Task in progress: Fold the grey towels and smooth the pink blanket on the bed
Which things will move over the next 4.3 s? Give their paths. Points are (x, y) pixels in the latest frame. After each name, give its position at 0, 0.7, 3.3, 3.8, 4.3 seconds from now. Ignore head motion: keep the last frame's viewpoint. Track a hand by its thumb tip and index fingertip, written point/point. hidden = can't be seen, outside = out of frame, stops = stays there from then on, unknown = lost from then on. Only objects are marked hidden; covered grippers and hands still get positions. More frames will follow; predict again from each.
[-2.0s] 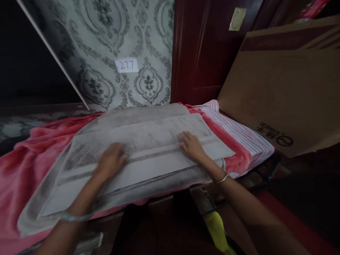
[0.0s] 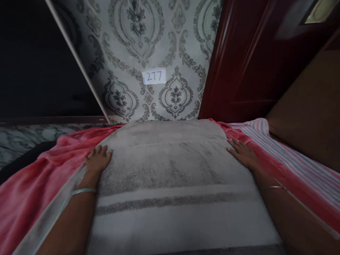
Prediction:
small grey towel: (178, 186) (178, 186) (172, 206) (214, 204) (203, 189)
left hand: (111, 151)/(108, 147) (165, 162)/(165, 151) (74, 197)/(84, 180) (179, 177)/(179, 156) unknown
right hand: (227, 147)/(226, 140) (168, 158)/(164, 150) (247, 180)/(248, 169) (202, 175)/(196, 167) (184, 176)/(184, 161)

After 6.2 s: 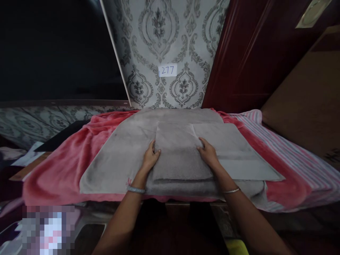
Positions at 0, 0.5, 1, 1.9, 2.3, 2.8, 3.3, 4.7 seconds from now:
small grey towel: (199, 151) (200, 153) (198, 152) (189, 149) (144, 150) (153, 154) (163, 153) (140, 153)
left hand: (160, 150)/(155, 140) (162, 153)/(156, 141) (160, 155)/(157, 143) (162, 165)/(163, 147) (112, 158)/(113, 146) (115, 164)/(116, 156) (154, 147)/(157, 139) unknown
right hand: (196, 148)/(196, 138) (185, 139)/(183, 131) (162, 136)/(162, 130) (177, 120)/(176, 117) (142, 120)/(142, 114) (159, 135)/(158, 130) (207, 142)/(209, 137) (129, 150)/(129, 144)

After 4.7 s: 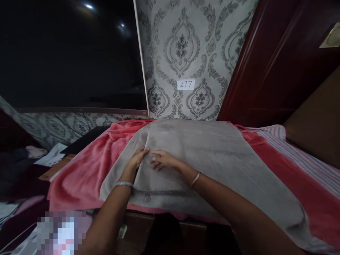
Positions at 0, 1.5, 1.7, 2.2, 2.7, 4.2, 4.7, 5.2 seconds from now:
small grey towel: (162, 161) (163, 160) (163, 160) (162, 160) (162, 160) (162, 161) (162, 143) (188, 172)
right hand: (149, 158)/(148, 151) (193, 158)/(191, 156) (193, 158)/(191, 156) (191, 156)/(189, 155) (170, 143)/(170, 135) (180, 161)/(172, 161) (185, 152)/(179, 154) (211, 166)/(207, 166)

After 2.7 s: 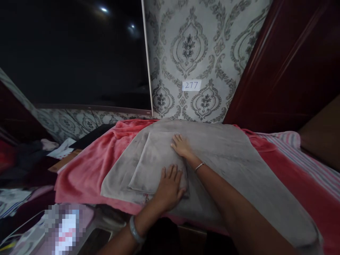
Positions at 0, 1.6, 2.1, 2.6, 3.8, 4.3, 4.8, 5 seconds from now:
small grey towel: (161, 161) (163, 163) (164, 145) (190, 177) (184, 177) (168, 188) (167, 186) (173, 186)
left hand: (185, 189)/(183, 171) (186, 153)/(183, 149) (166, 118)/(169, 115) (167, 155)/(168, 152) (162, 187)/(156, 182) (139, 197)/(137, 190) (147, 200)/(140, 192) (141, 184)/(136, 175)
right hand: (172, 144)/(173, 136) (181, 164)/(173, 163) (187, 154)/(181, 156) (213, 171)/(209, 170) (214, 177)/(211, 169) (189, 150)/(189, 146) (183, 151)/(187, 150) (194, 151)/(195, 149)

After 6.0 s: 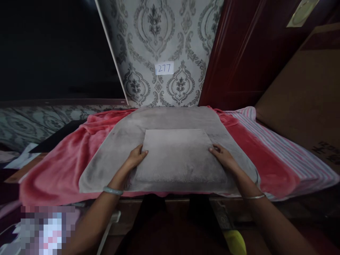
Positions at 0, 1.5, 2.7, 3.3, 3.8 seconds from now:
left hand: (147, 151)/(145, 144) (155, 137)/(153, 131) (150, 166)/(145, 154) (147, 147)/(144, 146) (150, 145)/(145, 148)
right hand: (209, 148)/(210, 144) (186, 137)/(187, 132) (184, 159)/(183, 149) (209, 147)/(211, 142) (205, 146)/(202, 147)

